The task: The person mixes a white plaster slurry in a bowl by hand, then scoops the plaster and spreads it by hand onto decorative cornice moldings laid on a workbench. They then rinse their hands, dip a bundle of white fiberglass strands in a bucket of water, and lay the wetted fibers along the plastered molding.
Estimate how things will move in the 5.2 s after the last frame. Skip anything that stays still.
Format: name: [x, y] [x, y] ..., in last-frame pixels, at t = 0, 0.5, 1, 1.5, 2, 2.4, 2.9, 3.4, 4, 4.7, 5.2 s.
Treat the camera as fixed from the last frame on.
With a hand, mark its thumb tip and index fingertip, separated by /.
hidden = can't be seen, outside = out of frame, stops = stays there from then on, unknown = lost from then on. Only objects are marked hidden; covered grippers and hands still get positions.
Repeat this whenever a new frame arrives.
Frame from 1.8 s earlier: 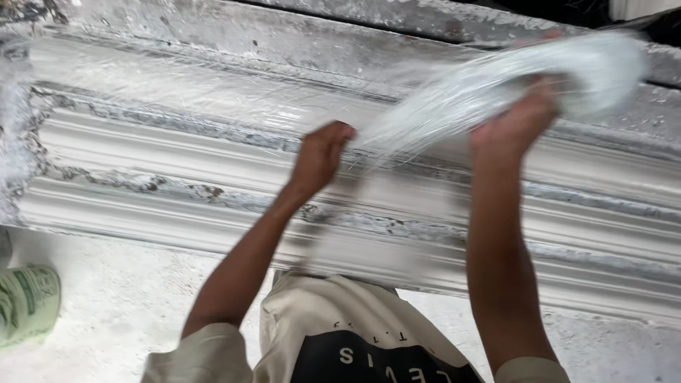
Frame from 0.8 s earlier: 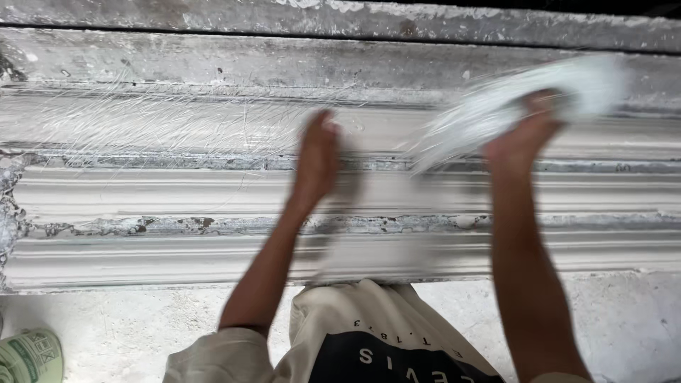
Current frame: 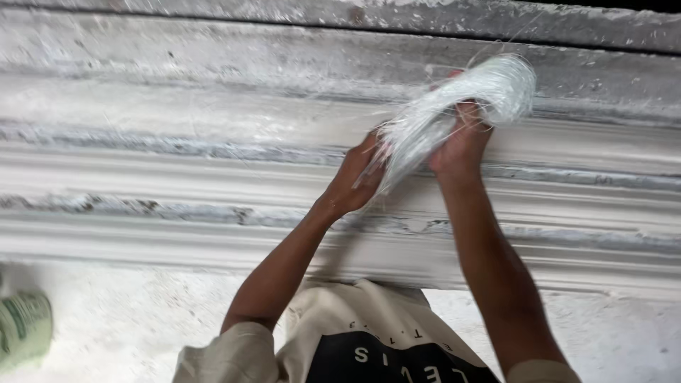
bundle of white fiberglass strands: [458, 101] [627, 56] [638, 59] [624, 108] [606, 125] outside [671, 111] outside outside outside outside
left hand: [372, 149]/[377, 129] [326, 130]/[303, 112] [394, 130]/[388, 132] [458, 155]/[465, 152] [479, 139]/[471, 128] [469, 133]/[460, 138] [551, 160]/[548, 153] [571, 156]/[561, 138] [523, 142]/[511, 135] [590, 149]/[573, 140] [666, 163]/[652, 163]
right hand: [493, 88]/[492, 71] outside/[659, 32] [678, 54]/outside [664, 106]/[653, 80] [656, 104]/[648, 102] outside outside outside outside outside outside

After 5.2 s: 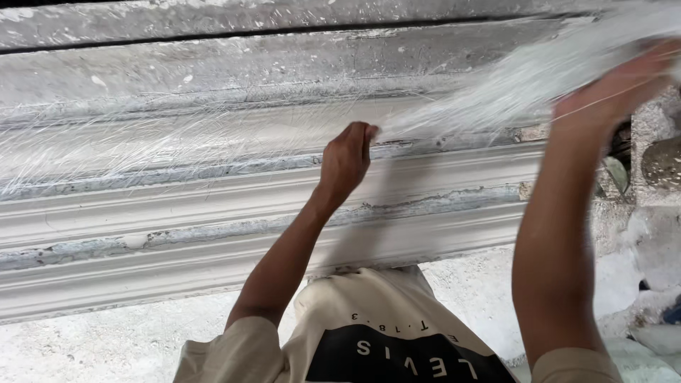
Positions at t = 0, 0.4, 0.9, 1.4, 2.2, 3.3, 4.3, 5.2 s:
bundle of white fiberglass strands: [569, 66] [513, 76] [388, 141] [428, 125] [501, 114] outside outside outside
left hand: [369, 131]/[368, 132] [373, 136]/[363, 117] [407, 207]/[393, 192] [415, 201]/[417, 205] [424, 171]/[421, 172] [449, 122]/[440, 123] [536, 110]/[522, 85] [503, 98]/[483, 106]
right hand: [662, 40]/[641, 20] [552, 59]/[537, 46] [383, 109]/[365, 111] [422, 90]/[410, 92] [533, 95]/[513, 88] outside outside outside

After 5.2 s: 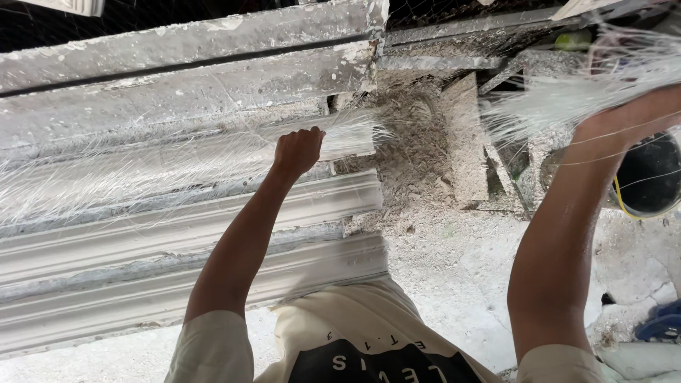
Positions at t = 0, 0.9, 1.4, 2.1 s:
bundle of white fiberglass strands: [601, 94] [606, 43] [580, 68] [445, 67]
left hand: [331, 127]/[317, 136] [335, 117]/[326, 125] [265, 131]/[257, 136] [67, 138]/[64, 150]
right hand: outside/[676, 35] outside outside [499, 47]/outside

